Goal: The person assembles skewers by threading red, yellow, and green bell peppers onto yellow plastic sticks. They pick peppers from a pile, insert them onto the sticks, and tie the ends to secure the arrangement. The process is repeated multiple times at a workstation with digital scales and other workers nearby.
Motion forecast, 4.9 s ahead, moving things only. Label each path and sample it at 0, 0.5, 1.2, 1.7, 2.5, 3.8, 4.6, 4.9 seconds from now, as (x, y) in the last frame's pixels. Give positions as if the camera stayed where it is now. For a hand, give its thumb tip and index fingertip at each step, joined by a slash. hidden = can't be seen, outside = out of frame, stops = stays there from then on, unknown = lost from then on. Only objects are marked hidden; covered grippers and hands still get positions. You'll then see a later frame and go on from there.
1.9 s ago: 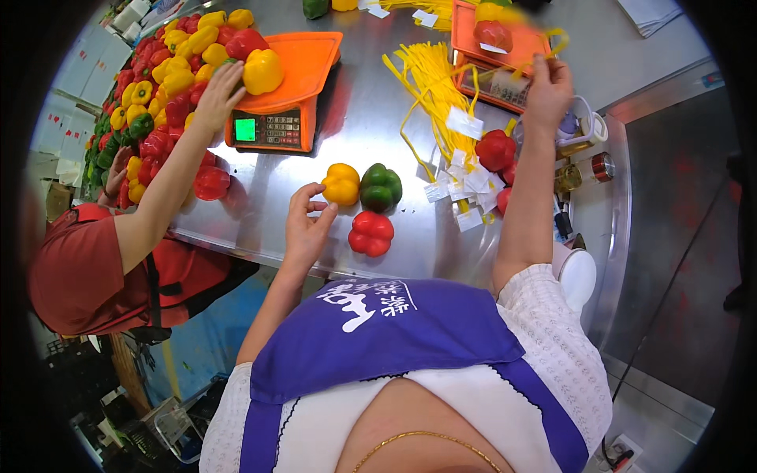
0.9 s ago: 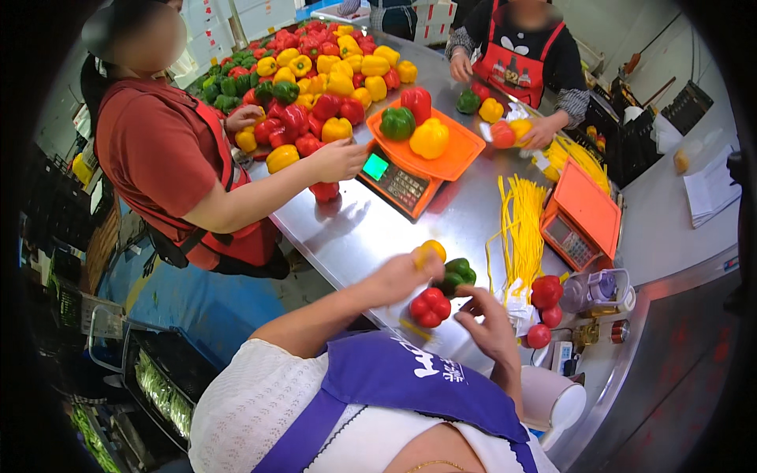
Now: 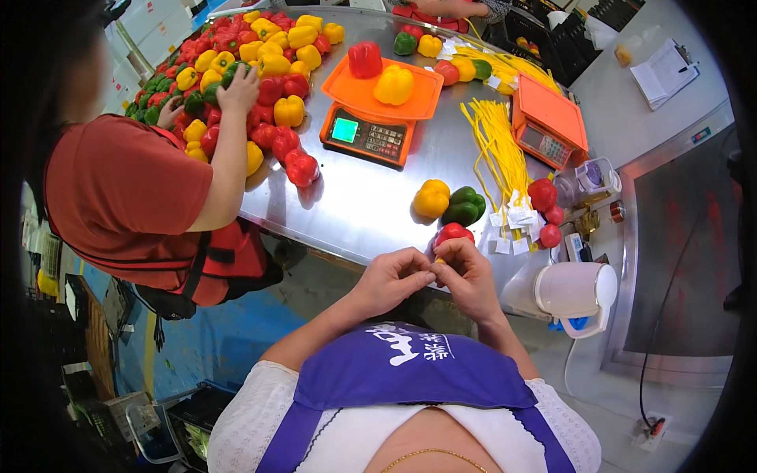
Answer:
yellow mesh net bag with white tag: (438, 263) (431, 262) (496, 255) (488, 256) (460, 265) (404, 291) (319, 306) (407, 353)
left hand: (428, 274)/(429, 270) (423, 265)/(422, 260) (481, 261)/(481, 248) (478, 260)/(479, 254) (446, 249)/(450, 243) (386, 275)/(405, 279) (336, 291)/(337, 298) (426, 354)/(412, 352)
right hand: (436, 265)/(438, 256) (446, 256)/(444, 254) (517, 232)/(504, 231) (511, 234)/(503, 229) (480, 255)/(468, 251) (416, 285)/(407, 283) (409, 309)/(409, 314) (433, 328)/(434, 332)

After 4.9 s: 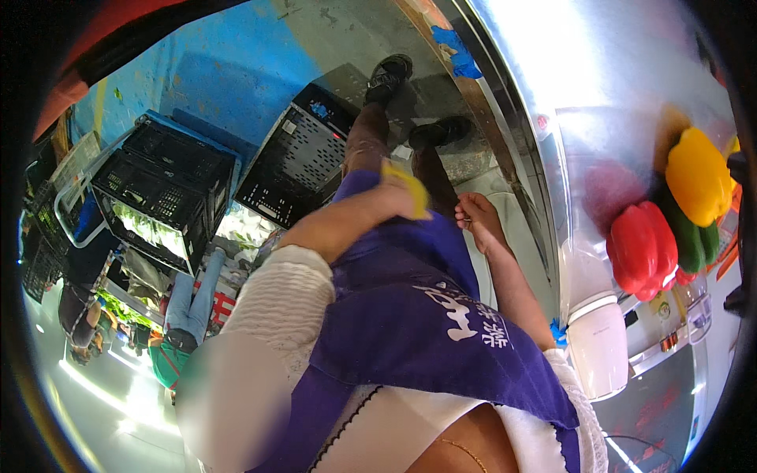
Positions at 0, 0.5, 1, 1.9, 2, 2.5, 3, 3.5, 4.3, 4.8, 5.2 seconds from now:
yellow mesh net bag with white tag: (407, 192) (316, 134) (357, 212) outside (496, 422) (198, 184) outside (483, 280) (621, 383) (635, 323) (635, 299)
left hand: (429, 217)/(413, 191) (339, 135)/(342, 127) (380, 244)/(376, 220) outside (473, 463)/(520, 434) (230, 189)/(216, 170) outside/(455, 471) (576, 272)/(538, 235) (636, 389)/(621, 366) (629, 360)/(639, 310) (671, 309)/(673, 292)
right hand: (464, 197)/(459, 198) (462, 197)/(456, 195) (508, 220)/(501, 217) (496, 241)/(492, 237) (494, 238)/(488, 236) (503, 248)/(497, 249) (510, 232)/(508, 223) (509, 264)/(502, 260) (654, 364)/(653, 368) (656, 315)/(666, 298) (633, 292)/(634, 275)

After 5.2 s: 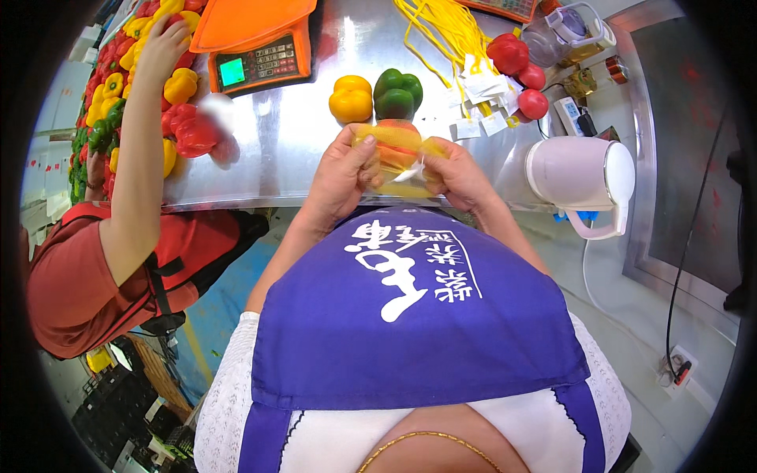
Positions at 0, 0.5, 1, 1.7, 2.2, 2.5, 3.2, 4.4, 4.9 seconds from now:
yellow mesh net bag with white tag: (400, 160) (396, 132) (393, 135) (382, 141) (351, 92) (352, 108) (379, 110) (417, 53) (405, 67)
red bell pepper: (396, 142) (396, 142) (395, 143) (385, 152) (350, 86) (348, 98) (378, 105) (435, 38) (421, 54)
yellow bell pepper: (351, 99) (351, 99) (351, 99) (351, 99) (355, 118) (357, 128) hidden (403, 72) (387, 84)
left hand: (370, 144)/(376, 136) (374, 129)/(370, 128) (364, 126)/(367, 131) (354, 140)/(365, 151) (331, 63)/(338, 74) (331, 76)/(341, 84) (360, 78)/(370, 88) (395, 29)/(398, 46) (373, 45)/(379, 58)
right hand: (419, 153)/(413, 150) (420, 114)/(422, 118) (416, 123)/(411, 129) (402, 125)/(394, 114) (379, 72)/(366, 73) (370, 83)/(360, 84) (409, 80)/(394, 80) (441, 28)/(430, 27) (425, 42)/(412, 43)

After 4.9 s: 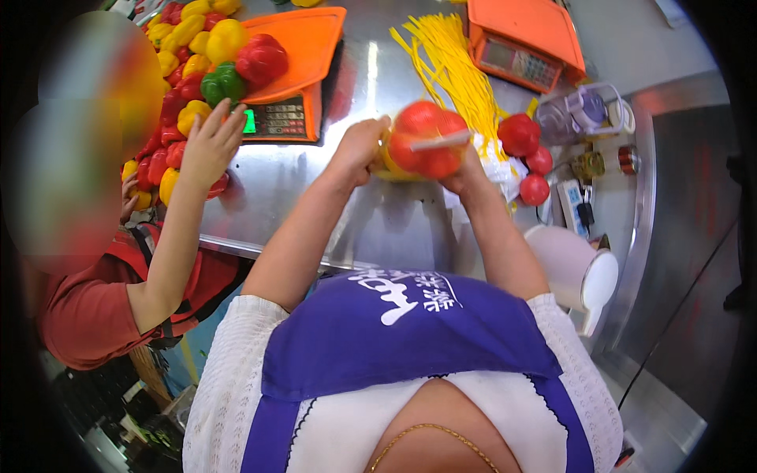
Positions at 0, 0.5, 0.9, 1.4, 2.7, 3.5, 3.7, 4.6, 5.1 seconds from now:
yellow mesh net bag with white tag: (412, 147) (432, 148) (434, 148) (448, 135) (380, 242) (361, 263) (367, 265) (388, 211) (391, 215)
red bell pepper: (428, 140) (465, 133) (469, 134) (504, 147) (370, 285) (363, 298) (361, 284) (336, 244) (340, 253)
yellow bell pepper: (393, 160) (426, 149) (431, 149) (446, 135) (371, 286) (357, 301) (362, 285) (377, 219) (381, 221)
green bell pepper: (398, 167) (396, 164) (404, 162) (403, 140) (352, 338) (332, 360) (350, 335) (410, 207) (416, 204)
left hand: (383, 117)/(387, 132) (388, 133)/(389, 146) (388, 136)/(382, 145) (392, 96)/(394, 110) (327, 236)/(332, 235) (403, 214)/(396, 195) (418, 220)/(420, 210) (391, 234)/(383, 193) (386, 248)/(383, 181)
right hand: (434, 124)/(422, 121) (445, 136)/(433, 133) (439, 139)/(429, 135) (447, 126)/(442, 114) (454, 193)/(440, 185) (457, 218)/(470, 149) (368, 228)/(359, 163) (465, 152)/(447, 157) (472, 151)/(460, 158)

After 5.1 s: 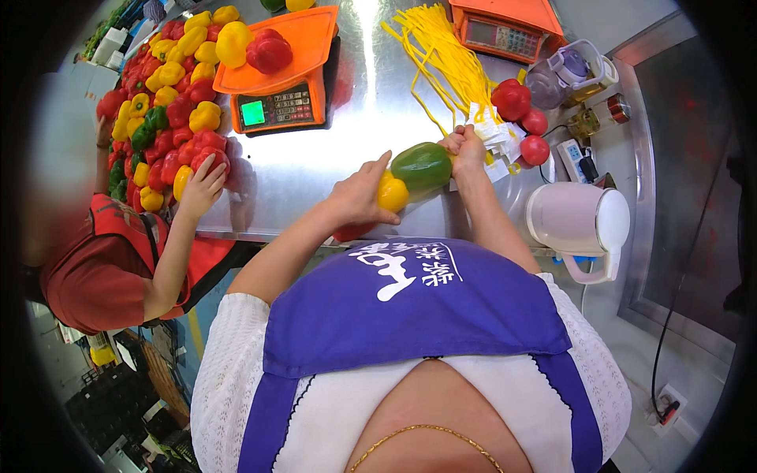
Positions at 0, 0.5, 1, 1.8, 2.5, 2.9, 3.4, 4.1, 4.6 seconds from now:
yellow mesh net bag with white tag: (400, 187) (390, 180) (398, 180) (405, 171) (405, 169) (403, 174) (403, 181) (415, 168) (403, 172)
red bell pepper: (352, 228) (345, 211) (335, 199) (340, 192) (340, 192) (341, 192) (339, 202) (342, 201) (331, 190)
yellow bell pepper: (390, 193) (380, 184) (394, 186) (402, 177) (402, 176) (402, 181) hidden hidden hidden
left hand: (397, 215)/(388, 152) (370, 187)/(353, 153) (406, 203)/(390, 146) (409, 187)/(393, 161) (408, 185)/(397, 158) (412, 190)/(401, 148) (411, 201)/(400, 158) (429, 190)/(417, 147) (408, 195)/(407, 143)

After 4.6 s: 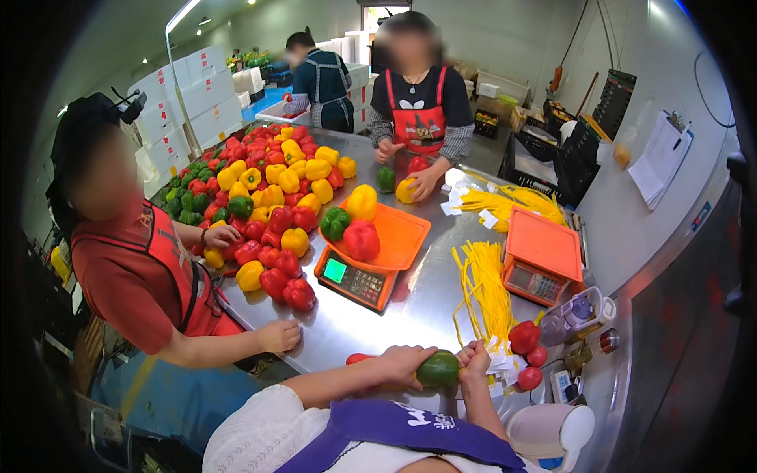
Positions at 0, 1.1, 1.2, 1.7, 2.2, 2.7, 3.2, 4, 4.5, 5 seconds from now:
yellow mesh net bag with white tag: (421, 370) (411, 372) (408, 373) (422, 370) (404, 361) (400, 362) (402, 361) (405, 362) (454, 373) (434, 356)
yellow bell pepper: hidden (403, 374) (398, 375) (399, 368) (399, 361) (397, 361) (398, 361) (402, 362) (409, 360) (422, 356)
green bell pepper: (438, 369) (436, 370) (434, 370) (440, 368) (452, 369) (457, 371) (457, 371) (458, 370) (458, 370) (444, 355)
left hand: (420, 387)/(434, 350) (400, 391)/(409, 350) (388, 395)/(394, 351) (422, 384)/(422, 357) (445, 382)/(444, 358) (454, 381)/(452, 359) (454, 379)/(454, 356) (455, 381)/(455, 355) (447, 388)/(462, 341) (438, 374)/(438, 311)
right hand: (483, 338)/(472, 347) (482, 341)/(470, 347) (481, 341)/(470, 348) (481, 338)/(470, 344) (482, 338)/(470, 345) (480, 343)/(470, 348) (466, 350)/(459, 350) (485, 348)/(476, 351) (492, 340)/(482, 345) (478, 324)/(462, 338)

